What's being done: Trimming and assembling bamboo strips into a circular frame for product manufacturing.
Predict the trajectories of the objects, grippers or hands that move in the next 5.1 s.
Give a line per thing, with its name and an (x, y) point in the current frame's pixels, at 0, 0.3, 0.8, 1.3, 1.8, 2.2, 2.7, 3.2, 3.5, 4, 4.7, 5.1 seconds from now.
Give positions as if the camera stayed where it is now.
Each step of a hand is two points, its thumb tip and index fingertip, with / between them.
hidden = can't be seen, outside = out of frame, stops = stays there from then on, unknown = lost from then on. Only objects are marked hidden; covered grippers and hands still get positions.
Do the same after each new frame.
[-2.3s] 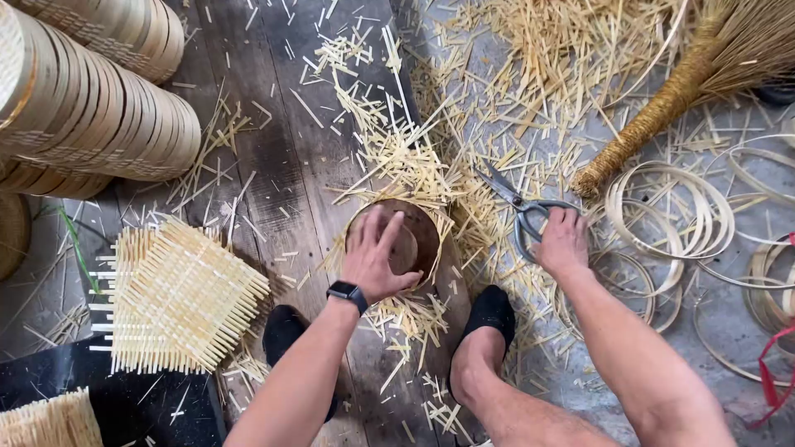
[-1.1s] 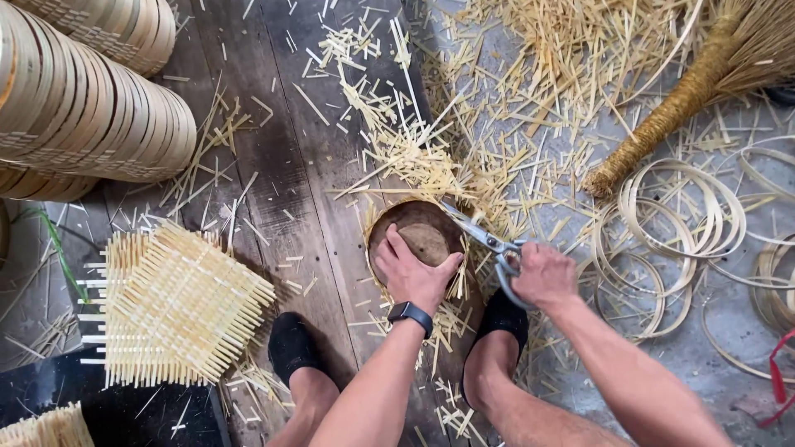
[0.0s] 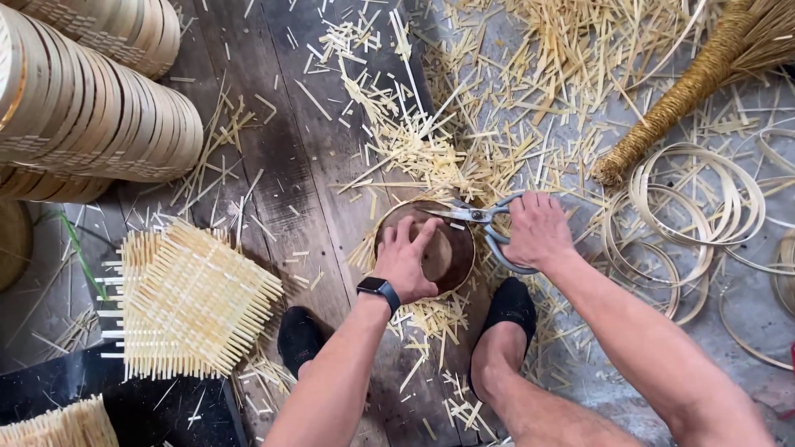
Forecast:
large metal scissors: (482, 217) (498, 221) (491, 220) (500, 222) (508, 219) (497, 225) (495, 223) (496, 229) (502, 221) (536, 181) (539, 196) (539, 196)
round dark wooden mold: (426, 248) (419, 243) (431, 257) (422, 251) (413, 250) (415, 251) (415, 250) (417, 255) (417, 255) (423, 249) (440, 254) (437, 260)
round woven bamboo tray: (424, 248) (416, 242) (429, 256) (419, 250) (410, 248) (415, 250) (415, 249) (417, 254) (416, 254) (424, 249) (443, 251) (437, 260)
left hand: (430, 289)/(438, 218) (451, 267)/(416, 209) (435, 291)/(449, 228) (445, 272)/(419, 215) (443, 272)/(412, 215) (448, 271)/(405, 217) (449, 278)/(428, 221) (435, 292)/(441, 234) (431, 296)/(447, 241) (402, 201)/(392, 191) (401, 197)/(398, 203) (392, 258)/(388, 257)
right hand: (500, 235)/(523, 211) (513, 233)/(533, 217) (499, 234)/(530, 212) (504, 241)/(535, 216) (519, 233)/(543, 216) (516, 238)/(538, 230) (511, 240)/(533, 223) (521, 238)/(532, 238) (507, 237)/(538, 228) (530, 231)/(560, 203) (486, 244)/(490, 245) (484, 264)/(484, 258)

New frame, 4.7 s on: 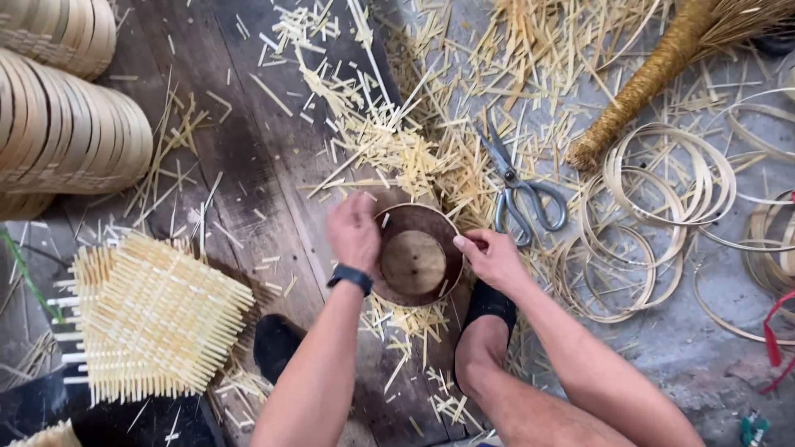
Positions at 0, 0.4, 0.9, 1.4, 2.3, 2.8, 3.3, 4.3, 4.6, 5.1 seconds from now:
round dark wooden mold: (414, 255) (412, 260) (398, 248) (412, 282) (465, 272) (425, 273) (383, 263) hidden hidden hidden
round woven bamboo tray: (414, 255) (408, 264) (392, 254) (378, 279) (346, 308) outside stops
woven bamboo mat: (174, 312) (174, 312) (174, 312) (174, 312) (174, 312) (174, 312) (162, 324) (351, 271) (366, 271) (360, 279)
left hand: (371, 199)/(368, 205) (366, 260)/(363, 259) (380, 280)/(383, 280) (390, 283)/(378, 260) (313, 299)/(313, 293) (406, 276)/(413, 284) (216, 330)/(185, 307) (381, 279)/(358, 256) (335, 281)/(327, 279) (332, 288)/(287, 280)
right hand: (460, 242)/(464, 242) (458, 262)/(459, 255) (442, 271)/(439, 272) (401, 291)/(427, 246) (497, 276)/(476, 242) (451, 269)/(428, 241) (419, 269)/(418, 280) (436, 254)/(431, 247) (424, 263)/(426, 242) (422, 263)/(427, 239)

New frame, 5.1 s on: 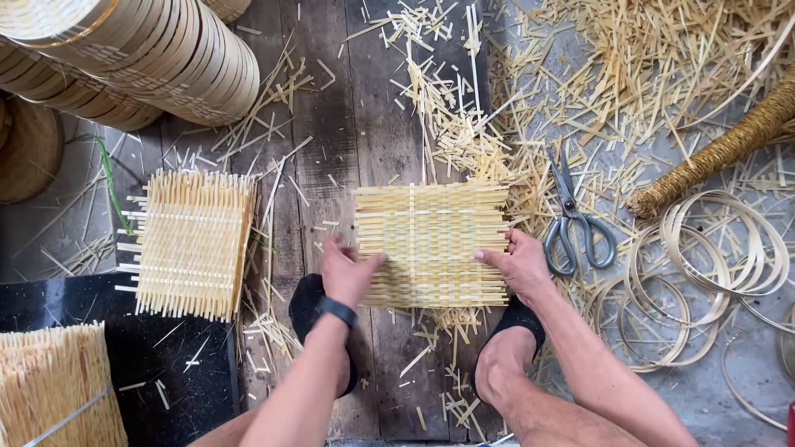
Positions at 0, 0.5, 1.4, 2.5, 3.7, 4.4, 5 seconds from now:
thin bamboo hoop: hidden hidden (716, 275) outside (472, 291) (440, 240) (431, 239)
left hand: (381, 256)/(340, 238) (428, 300)/(427, 299) (472, 335)/(460, 329) (512, 217)/(540, 321) (421, 203)/(410, 230) (369, 201)/(374, 206) (383, 237)/(373, 231)
right hand: (476, 253)/(483, 234) (475, 251)/(484, 235) (697, 299)/(705, 291) (524, 347)/(518, 331) (529, 220)/(535, 261) (500, 226)/(505, 211) (480, 225)/(487, 217)

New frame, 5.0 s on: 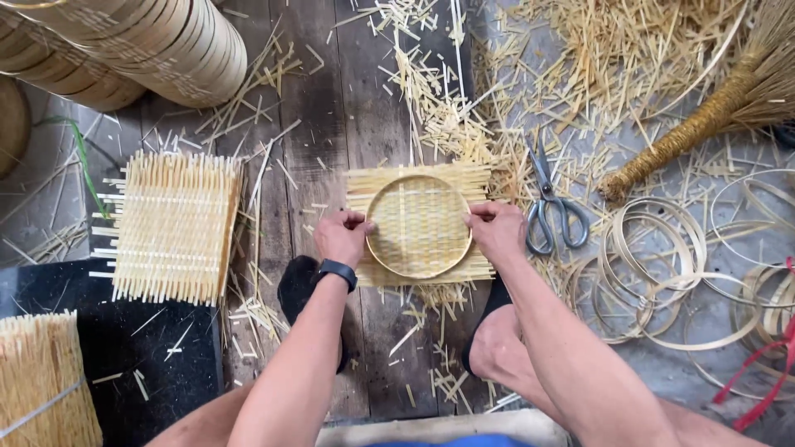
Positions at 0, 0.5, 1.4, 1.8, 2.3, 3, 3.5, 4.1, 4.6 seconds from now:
left hand: (371, 224)/(361, 218) (371, 223)/(364, 220) (370, 225)/(363, 221) (425, 178)/(425, 165) (422, 176)/(422, 167) (417, 178)/(418, 172) (416, 175)/(418, 172) (412, 180)/(414, 180) (417, 196)/(414, 185)
right hand: (466, 212)/(472, 205) (467, 219)/(471, 211) (467, 219)/(471, 212) (424, 266)/(427, 285) (425, 270)/(423, 285) (424, 273)/(422, 284) (431, 272)/(431, 284) (426, 178)/(422, 172) (518, 145)/(508, 150)

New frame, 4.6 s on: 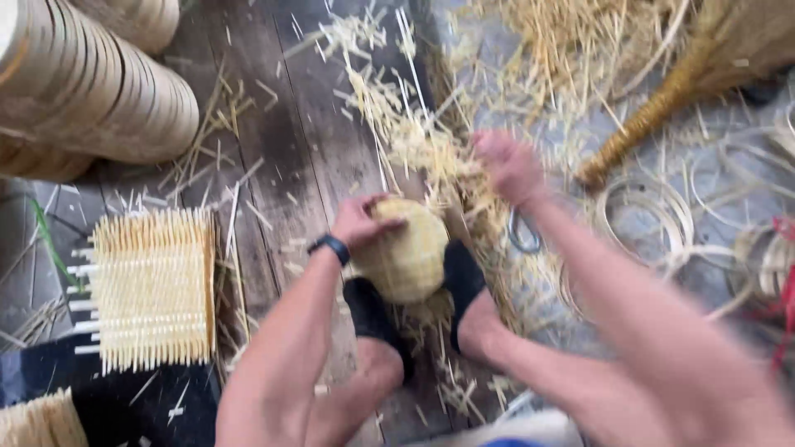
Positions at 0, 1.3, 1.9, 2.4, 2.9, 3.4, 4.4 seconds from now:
large metal scissors: (522, 223) (515, 217) (499, 236) (488, 218) (477, 207) (484, 214) (498, 208)
woven bamboo mat: (401, 250) (415, 234) stops
thin bamboo hoop: (401, 250) (416, 236) stops
left hand: (396, 210)/(392, 198) (424, 279)/(454, 230) (456, 253)/(407, 205) (448, 255)/(421, 199) (433, 275)/(446, 214) (449, 263)/(427, 203) (429, 279)/(438, 223)
right hand: (486, 145)/(478, 151) (496, 245)/(504, 247) (494, 257)/(520, 235) (491, 233)/(514, 218) (493, 221)/(509, 209) (502, 223)/(517, 210) (518, 219)/(525, 217)

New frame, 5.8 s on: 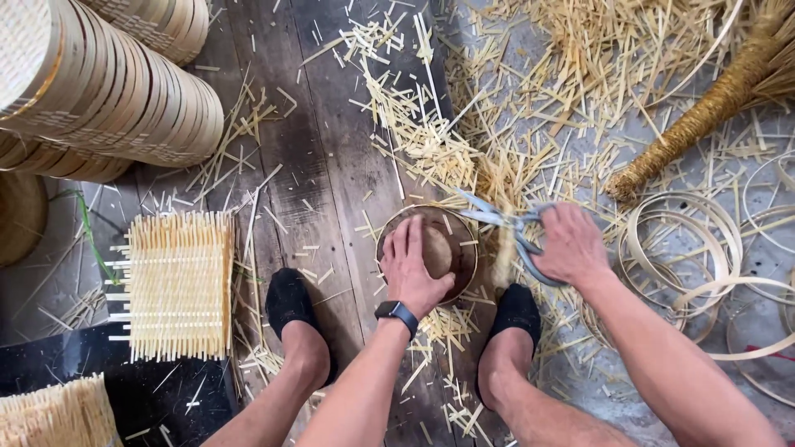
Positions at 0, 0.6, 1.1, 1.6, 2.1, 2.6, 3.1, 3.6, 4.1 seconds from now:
large metal scissors: (512, 222) (494, 229) (499, 230) (546, 205) (551, 199) stops
round dark wooden mold: (427, 253) (425, 252) (429, 255) (435, 263) (447, 276) (440, 268) (444, 263) (440, 256) (460, 273)
woven bamboo mat: (427, 253) (425, 252) (429, 255) (435, 263) (447, 276) (440, 268) (444, 266) (440, 256) (445, 249)
thin bamboo hoop: (427, 253) (425, 252) (429, 255) (435, 263) (447, 273) (440, 268) (444, 266) (440, 256) (446, 249)
left hand: (451, 279)/(430, 220) (445, 281)/(430, 222) (447, 283)/(433, 223) (461, 288)/(432, 226) (456, 222)/(447, 219) (396, 243)/(390, 246) (401, 263)/(403, 262) (419, 288)/(420, 281) (443, 251)/(437, 240)
right hand: (517, 248)/(548, 225) (505, 257)/(533, 233) (521, 244)/(542, 234) (542, 236)/(567, 211) (487, 253)/(490, 252) (486, 276)/(490, 271) (498, 274)/(493, 267) (478, 281)/(476, 285) (444, 299)/(474, 253)

